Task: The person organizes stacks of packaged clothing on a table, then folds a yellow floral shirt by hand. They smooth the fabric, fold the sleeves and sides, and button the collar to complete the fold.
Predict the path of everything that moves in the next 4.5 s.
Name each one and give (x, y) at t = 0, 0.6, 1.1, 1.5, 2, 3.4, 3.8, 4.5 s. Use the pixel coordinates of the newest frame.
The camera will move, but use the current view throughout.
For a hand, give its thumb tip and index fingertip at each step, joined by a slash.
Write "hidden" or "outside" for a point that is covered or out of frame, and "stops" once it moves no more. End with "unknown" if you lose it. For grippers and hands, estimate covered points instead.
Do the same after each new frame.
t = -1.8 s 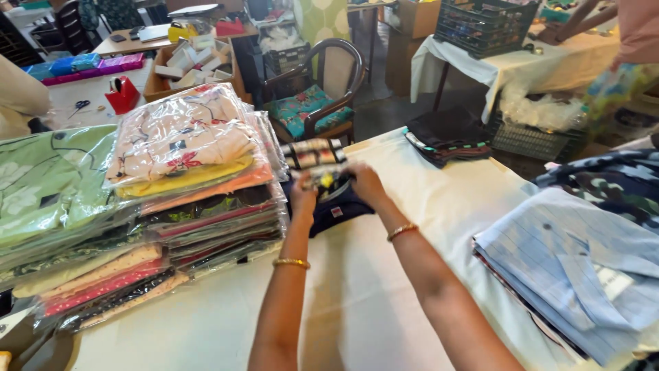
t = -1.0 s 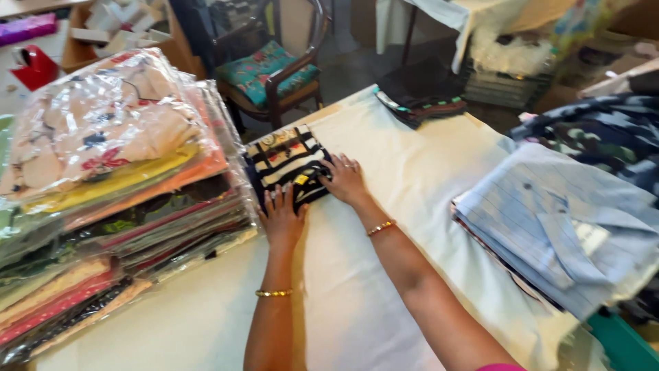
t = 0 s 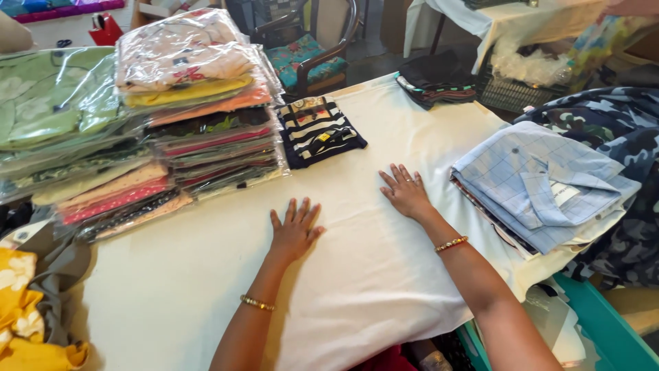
folded black-and-white striped top: (318, 131) (318, 131) (318, 131) (318, 135) (320, 131) (295, 261) stops
stack of folded shirts with blue checked top: (543, 188) (543, 188) (543, 188) (543, 188) (543, 188) (540, 181) (549, 171) (548, 182)
left hand: (321, 226)/(316, 204) (374, 368)/(389, 327) (342, 320)/(348, 302) (332, 304)/(337, 294) (331, 296)/(337, 290) (281, 231)/(251, 201) (462, 211)/(462, 211) (509, 178)/(484, 176)
right hand: (381, 189)/(381, 170) (374, 256)/(367, 231) (346, 201)/(338, 182) (343, 151)/(325, 139) (327, 152)/(313, 141) (491, 237)/(486, 192) (512, 203)/(498, 168) (621, 230)/(648, 226)

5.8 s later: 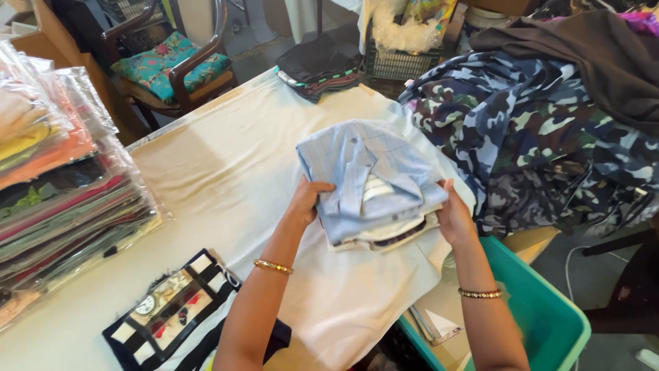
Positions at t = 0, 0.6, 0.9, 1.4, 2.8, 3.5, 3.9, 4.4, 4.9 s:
stack of folded shirts with blue checked top: (371, 180) (372, 182) (349, 180) (175, 62) (165, 128) (156, 123) (162, 141) (171, 138) (175, 133)
stack of folded black garments: (320, 66) (320, 66) (320, 66) (320, 66) (320, 66) (320, 66) (320, 66) (320, 66) (303, 67)
left hand: (333, 185)/(325, 165) (342, 198)/(342, 187) (330, 204)/(315, 180) (163, 95)/(141, 82) (182, 145)/(163, 135) (192, 151)/(178, 135) (198, 119)/(185, 100) (199, 131)/(185, 109) (199, 128)/(188, 112)
right hand: (453, 181)/(432, 178) (431, 158)/(413, 172) (398, 173)/(395, 159) (238, 79)/(236, 51) (205, 128)/(222, 119) (225, 123)/(223, 109) (175, 111)/(170, 87) (181, 129)/(181, 109) (309, 95)/(290, 76)

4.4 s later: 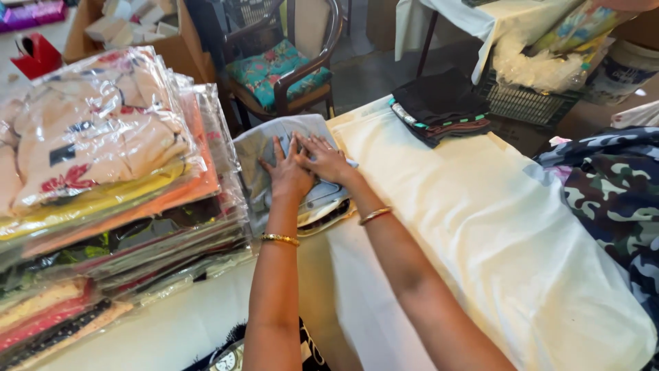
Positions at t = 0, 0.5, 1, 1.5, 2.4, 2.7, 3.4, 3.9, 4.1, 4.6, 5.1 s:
stack of folded black garments: (441, 105) (439, 104) (440, 103) (438, 118) outside outside outside (570, 218) (593, 248) stops
left hand: (316, 164)/(307, 136) (318, 161)/(309, 141) (317, 160)/(308, 139) (387, 174)/(389, 168) outside outside (508, 288)/(495, 248) (465, 244)/(454, 217) (468, 249)/(459, 222) (471, 252)/(467, 231) (473, 252)/(471, 233)
right hand: (298, 158)/(300, 134) (440, 137)/(424, 114) (442, 130)/(436, 109) (460, 127)/(468, 103) outside/(353, 340) outside (610, 324)/(594, 274) (561, 225)/(572, 219) (637, 258)/outside (645, 239)/outside (628, 271)/(640, 253)

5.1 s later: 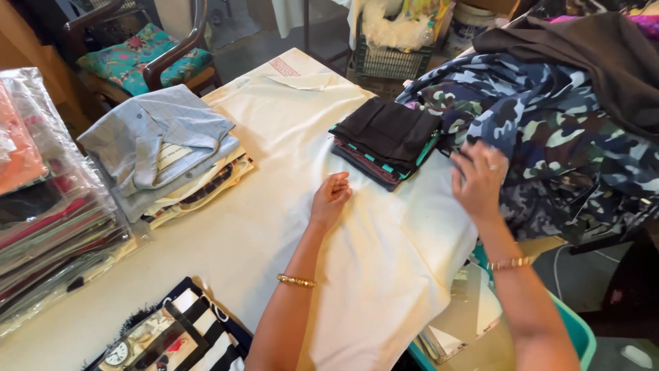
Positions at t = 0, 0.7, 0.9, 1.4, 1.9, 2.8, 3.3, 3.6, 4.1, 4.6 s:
folded black-and-white striped top: (170, 332) (170, 332) (170, 332) (170, 332) outside outside (362, 197) (394, 127) (400, 135) (409, 127)
left hand: (350, 190)/(347, 175) outside/(462, 338) outside/(414, 350) outside outside outside (337, 218)/(324, 188) (394, 154)/(371, 138) (396, 192)/(376, 169) (400, 345)/(410, 321)
right hand: (450, 172)/(453, 156) (459, 179)/(462, 167) (457, 187)/(463, 172) (458, 190)/(466, 179) (298, 287)/(291, 254) outside/(216, 350) (397, 188)/(379, 133) (430, 113)/(421, 85) (386, 121)/(386, 99) (379, 142)/(382, 116)

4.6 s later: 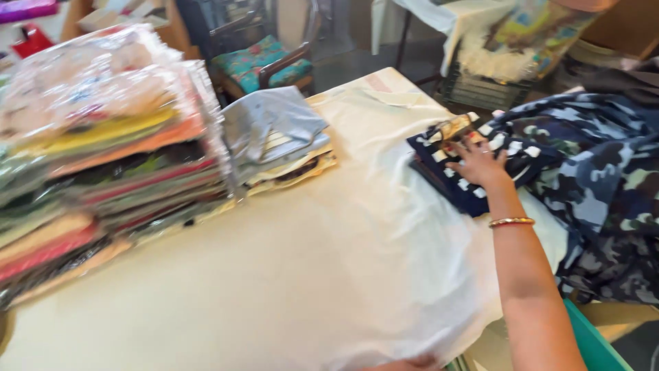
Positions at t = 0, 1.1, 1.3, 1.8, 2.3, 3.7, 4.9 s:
folded black-and-white striped top: (479, 157) (452, 170) stops
yellow floral shirt: hidden hidden hidden outside outside (159, 370) (255, 293)
left hand: (427, 366)/(442, 345) outside outside outside (228, 306)/(231, 292) (124, 315)/(127, 311) (227, 328)/(185, 280)
right hand: (444, 165)/(452, 142) outside (235, 331)/(216, 301) (235, 314)/(223, 288) (255, 253)/(245, 245) (319, 217)/(316, 204) (369, 176)/(370, 170)

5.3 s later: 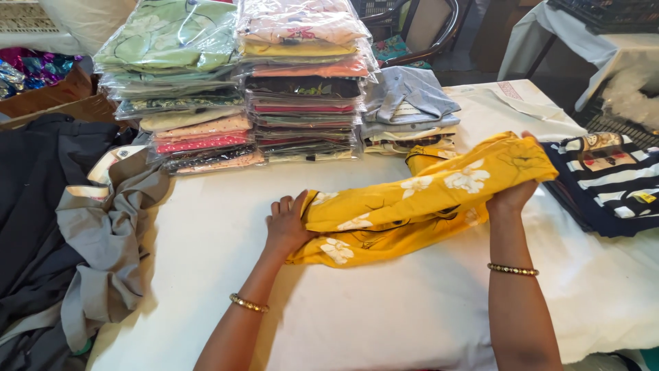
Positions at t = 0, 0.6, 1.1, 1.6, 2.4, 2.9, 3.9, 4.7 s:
yellow floral shirt: (412, 206) (386, 142) (370, 231) (339, 218) (343, 201) (343, 197) (336, 200) (342, 222)
left hand: (320, 235)/(306, 189) (251, 127)/(254, 112) (206, 256)/(218, 248) (197, 170)/(191, 156) (228, 214)/(233, 212) (224, 211)/(217, 181) (232, 228)/(227, 190) (192, 292)/(202, 270)
right hand: (533, 149)/(525, 135) (525, 85)/(522, 69) (487, 277)/(479, 257) (464, 187)/(459, 172) (480, 186)/(481, 182) (478, 196)/(475, 176) (453, 197)/(459, 191) (503, 267)/(500, 256)

